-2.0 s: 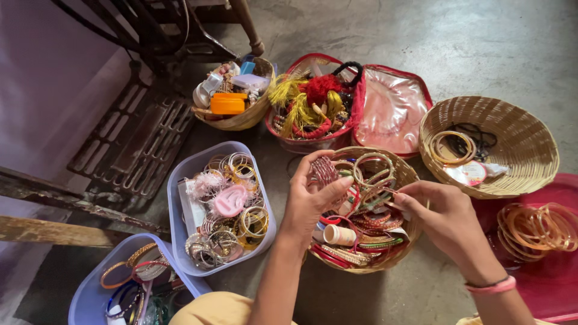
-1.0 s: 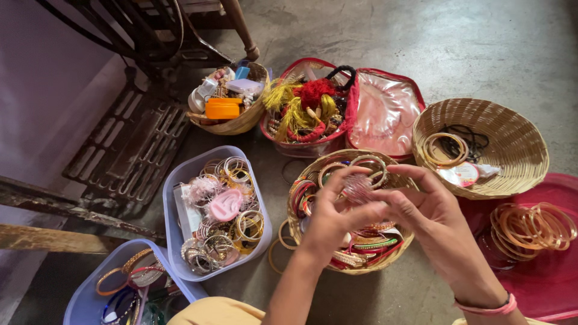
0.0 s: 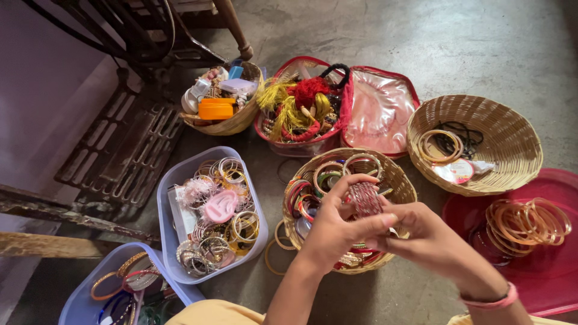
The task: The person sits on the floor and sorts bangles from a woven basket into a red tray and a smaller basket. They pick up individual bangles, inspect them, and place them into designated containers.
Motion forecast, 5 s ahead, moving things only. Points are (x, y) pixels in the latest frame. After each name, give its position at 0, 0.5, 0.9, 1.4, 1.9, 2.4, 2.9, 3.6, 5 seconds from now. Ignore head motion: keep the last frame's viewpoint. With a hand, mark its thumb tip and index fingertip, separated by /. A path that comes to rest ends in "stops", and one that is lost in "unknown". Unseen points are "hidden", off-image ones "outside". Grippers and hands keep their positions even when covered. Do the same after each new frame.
stack of maroon glitter bangles: (365, 201) (392, 205) (483, 194) (530, 226) (542, 244) (556, 258) stops
woven basket of assorted bangles: (350, 210) (350, 210) (350, 210) (350, 210) (350, 210) (341, 215) (344, 222) (350, 224) (351, 225)
left hand: (388, 220)/(376, 182) (405, 239)/(391, 181) (419, 244)/(378, 163) (395, 225)/(383, 179) (356, 206)/(352, 184) (330, 203)/(321, 186) (293, 193)/(286, 179) (314, 202)/(305, 197) (315, 198)/(310, 195)
right hand: (373, 243)/(357, 224) (397, 224)/(376, 209) (477, 213)/(465, 197) (518, 234)/(529, 230) (549, 231)/(563, 225) (397, 210)/(389, 200) (395, 226)/(387, 216) (334, 241)/(332, 205) (372, 223)/(375, 208)

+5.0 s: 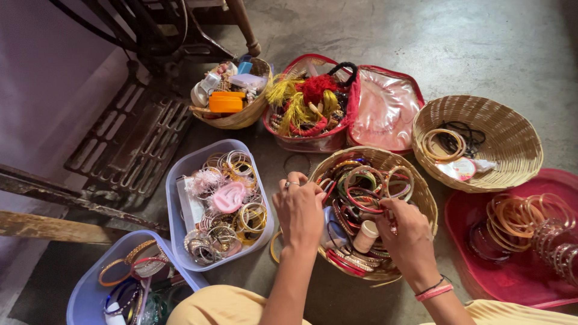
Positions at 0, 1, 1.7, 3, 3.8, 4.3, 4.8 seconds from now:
pair of red bangles: hidden hidden (379, 197) (363, 186) (390, 197) (397, 199) (401, 200)
left hand: (324, 193)/(319, 190) (345, 192)/(341, 187) (360, 211)/(357, 193) (345, 180)/(340, 178) (382, 205)/(388, 201) (382, 214)/(387, 205) (377, 209)/(384, 204)
right hand: (380, 218)/(383, 204) (385, 210)/(383, 207) (382, 214)/(386, 205) (391, 208)/(394, 188) (409, 198)/(406, 183) (418, 198)/(412, 186) (427, 202)/(419, 185)

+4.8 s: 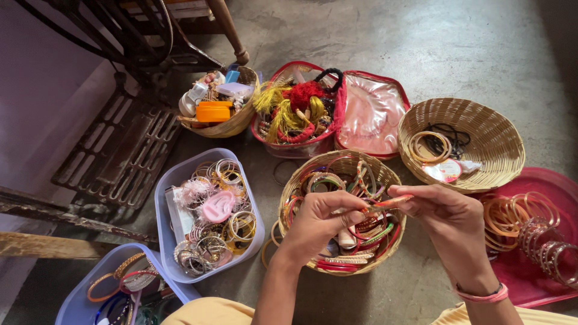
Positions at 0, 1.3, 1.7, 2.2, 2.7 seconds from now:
pair of red bangles: (384, 204) (362, 193) (360, 196) (359, 195) (359, 201)
left hand: (360, 214)/(367, 209) (344, 191)/(336, 184) (346, 188)/(346, 185) (348, 191)/(353, 191) (350, 189)/(355, 188)
right hand: (410, 206)/(401, 189) (383, 204)/(377, 198) (380, 207)/(370, 196) (386, 208)/(375, 191) (381, 210)/(373, 211)

